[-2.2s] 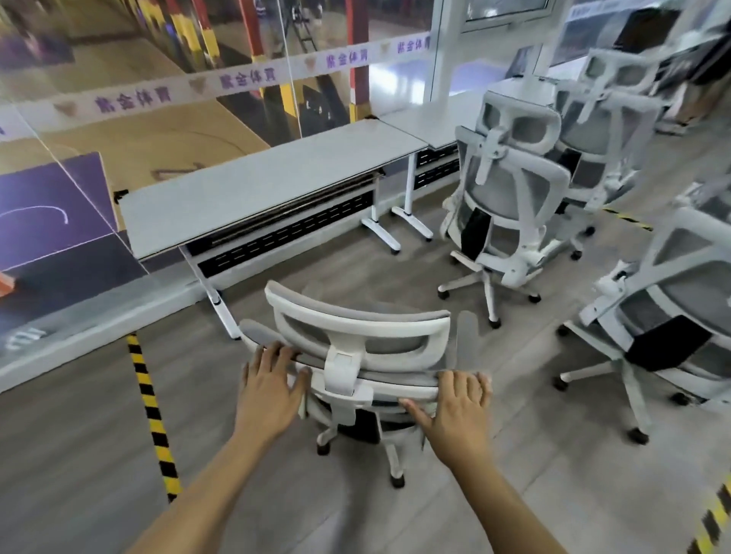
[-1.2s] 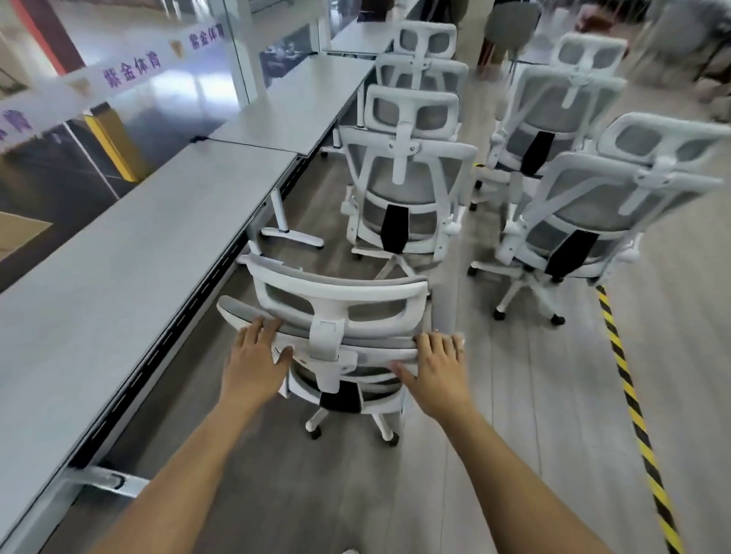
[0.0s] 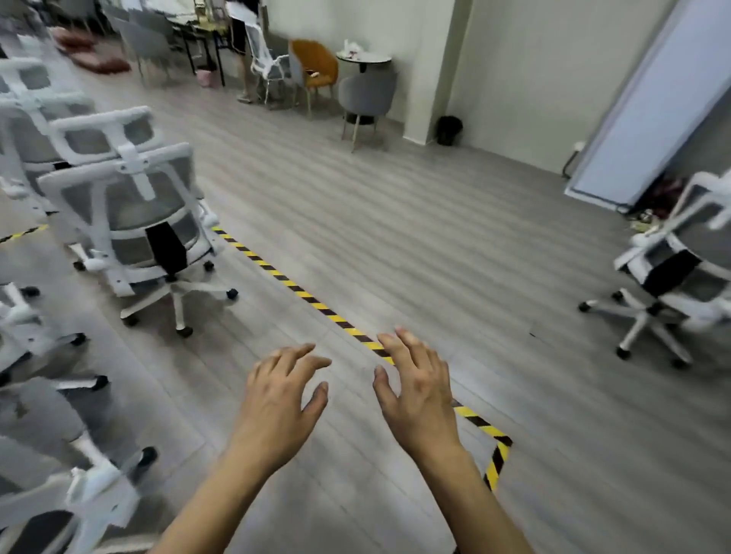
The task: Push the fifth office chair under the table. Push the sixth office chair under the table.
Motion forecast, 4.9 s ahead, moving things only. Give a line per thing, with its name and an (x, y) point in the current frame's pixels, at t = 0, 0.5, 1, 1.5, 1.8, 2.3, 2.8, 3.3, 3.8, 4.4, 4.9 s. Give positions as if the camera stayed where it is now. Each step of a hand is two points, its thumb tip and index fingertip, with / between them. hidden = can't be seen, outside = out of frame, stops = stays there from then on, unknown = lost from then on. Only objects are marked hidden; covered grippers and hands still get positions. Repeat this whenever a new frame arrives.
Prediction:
white office chair with grey mesh: (685, 257) (685, 257) (685, 257) (685, 257) (685, 257) (685, 257) (697, 264) (668, 268) (589, 270) (521, 328) (451, 357)
left hand: (323, 385)/(328, 367) (525, 322)/(526, 316) (632, 235)/(632, 235) (700, 195)/(700, 197) (730, 186)/outside outside outside/(730, 188) outside/(723, 206) (684, 222)/(668, 220) (643, 291)/(622, 291) (540, 327)/(532, 320)
right hand: (382, 366)/(383, 334) (589, 322)/(593, 301) (692, 236)/(702, 224) outside outside outside outside outside (713, 214)/(696, 214) (643, 254)/(618, 251) (550, 271)/(532, 266)

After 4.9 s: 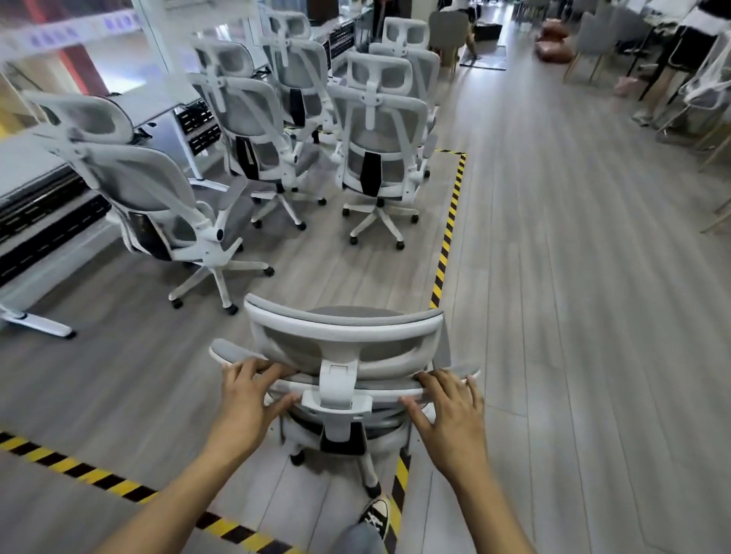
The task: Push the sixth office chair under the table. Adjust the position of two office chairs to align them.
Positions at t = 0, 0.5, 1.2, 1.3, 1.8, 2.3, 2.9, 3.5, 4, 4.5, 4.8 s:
white office chair with grey mesh: (154, 206) (154, 206) (154, 206) (154, 206) (154, 206) (131, 192) (121, 197) (120, 195) (110, 190) (120, 189) (134, 183)
white office chair with grey mesh: (343, 388) (327, 299) (340, 247) (345, 244) (348, 230) (356, 235) (342, 243) (337, 248) (336, 244) (342, 248) (324, 230)
left hand: (293, 388)/(291, 368) (283, 257)/(282, 249) (294, 191)/(296, 185) (295, 190)/(299, 184) (248, 181)/(254, 172) (156, 163)/(157, 151) (138, 165)/(134, 164) (141, 167)/(136, 170) (136, 170)/(133, 172) (161, 174)/(157, 168) (108, 164)/(113, 161)
right hand: (405, 392)/(415, 376) (361, 268)/(372, 261) (351, 202)/(367, 202) (356, 202)/(371, 200) (304, 171)/(309, 163) (268, 189)/(277, 186) (250, 190)/(263, 193) (235, 195)/(247, 196) (237, 191)/(251, 195) (258, 195)/(270, 193) (233, 182)/(245, 174)

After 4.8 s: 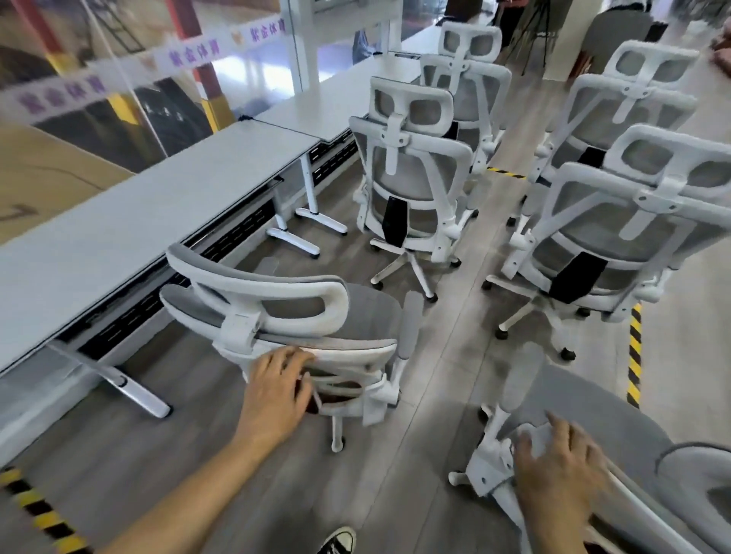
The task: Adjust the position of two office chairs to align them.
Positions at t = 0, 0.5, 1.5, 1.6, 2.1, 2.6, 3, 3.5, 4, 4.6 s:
white office chair with grey mesh: (303, 343) (295, 352) (307, 298) (307, 297) (294, 288) (280, 281) (308, 269) stops
white office chair with grey mesh: (605, 480) (551, 206) stops
white office chair with grey mesh: (409, 177) (409, 177) (409, 177) (409, 177) (409, 177) (409, 177) (409, 177) (410, 174) (428, 176) (460, 166)
left hand: (297, 376)/(300, 359) (192, 335)/(199, 313) (293, 270)/(272, 275) (296, 263)/(275, 270) (285, 244)/(266, 253) (337, 210)/(329, 207) (400, 142)/(393, 134) (387, 138)/(385, 130) (402, 139)/(395, 137) (463, 143)/(451, 145)
right hand: (510, 435)/(531, 417) (320, 350)/(334, 340) (359, 214)/(353, 209) (356, 208)/(350, 204) (340, 195)/(335, 190) (372, 177)/(367, 167) (431, 135)/(430, 126) (427, 143)/(435, 142) (475, 126)/(477, 134) (500, 113)/(494, 123)

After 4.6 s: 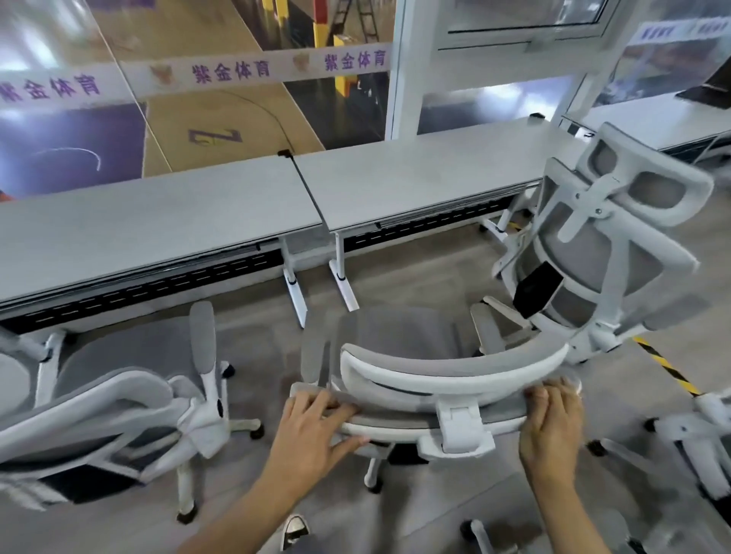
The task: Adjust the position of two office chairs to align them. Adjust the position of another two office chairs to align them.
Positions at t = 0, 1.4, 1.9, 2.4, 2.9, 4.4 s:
white office chair with grey mesh: (434, 406) (375, 312) (377, 301) stops
white office chair with grey mesh: (588, 251) (588, 251) (588, 251) (588, 251) (588, 251) (636, 257)
left hand: (365, 434)/(354, 410) (331, 327)/(324, 322) (447, 278)/(446, 262) (570, 249)/(567, 239) (604, 221)/(601, 215) (654, 233)/(639, 224)
right hand: (540, 391)/(526, 392) (445, 270)/(442, 277) (492, 248)/(490, 235) (618, 250)/(626, 234) (663, 239)/(674, 226) outside

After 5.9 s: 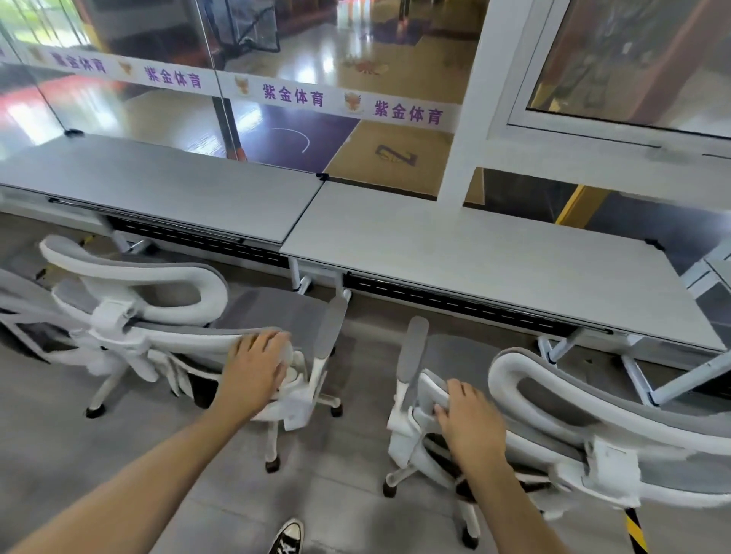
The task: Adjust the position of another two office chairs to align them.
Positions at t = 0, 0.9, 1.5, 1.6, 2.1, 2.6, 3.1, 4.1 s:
white office chair with grey mesh: (194, 343) (185, 327) (186, 323) (185, 323) (186, 326) (188, 326) (184, 328) (193, 323)
white office chair with grey mesh: (548, 440) (501, 416) (493, 396) (488, 395) (495, 396) (497, 395) (503, 403) (488, 411)
left hand: (281, 365)/(285, 343) (247, 334)/(246, 324) (250, 326)/(246, 321) (250, 327)/(246, 321) (250, 328)/(246, 322) (251, 327)/(247, 321) (250, 333)/(246, 322) (205, 335)/(210, 319)
right hand: (437, 399)/(446, 385) (409, 411)/(422, 398) (395, 384)/(408, 375) (391, 387)/(404, 376) (400, 390)/(413, 377) (398, 388)/(412, 378) (405, 395)/(420, 386) (315, 328)/(324, 307)

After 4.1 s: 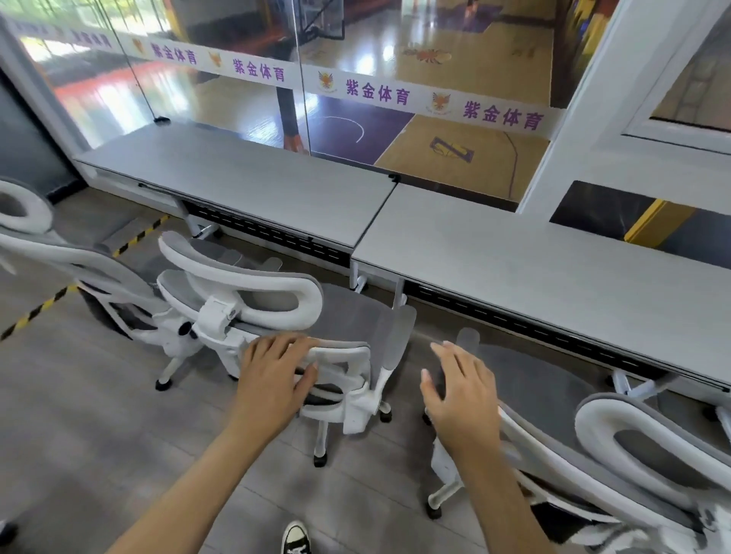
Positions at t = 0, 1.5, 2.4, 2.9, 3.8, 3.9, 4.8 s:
white office chair with grey mesh: (91, 280) (91, 280) (65, 252) (65, 252) (66, 253) (67, 254) (60, 246)
white office chair with grey mesh: (280, 337) (165, 250) (148, 268) (154, 271) (153, 274) (154, 273) (62, 226)
left hand: (306, 365)/(310, 346) outside/(3, 234) (60, 242)/(60, 244) (61, 242)/(62, 243) (63, 242)/(65, 242) (68, 245)/(65, 242) outside
right hand: (421, 370)/(428, 345) (68, 232)/(70, 215) (155, 272)/(169, 273) (159, 275)/(175, 279) (158, 276)/(174, 280) (159, 276)/(174, 279) outside

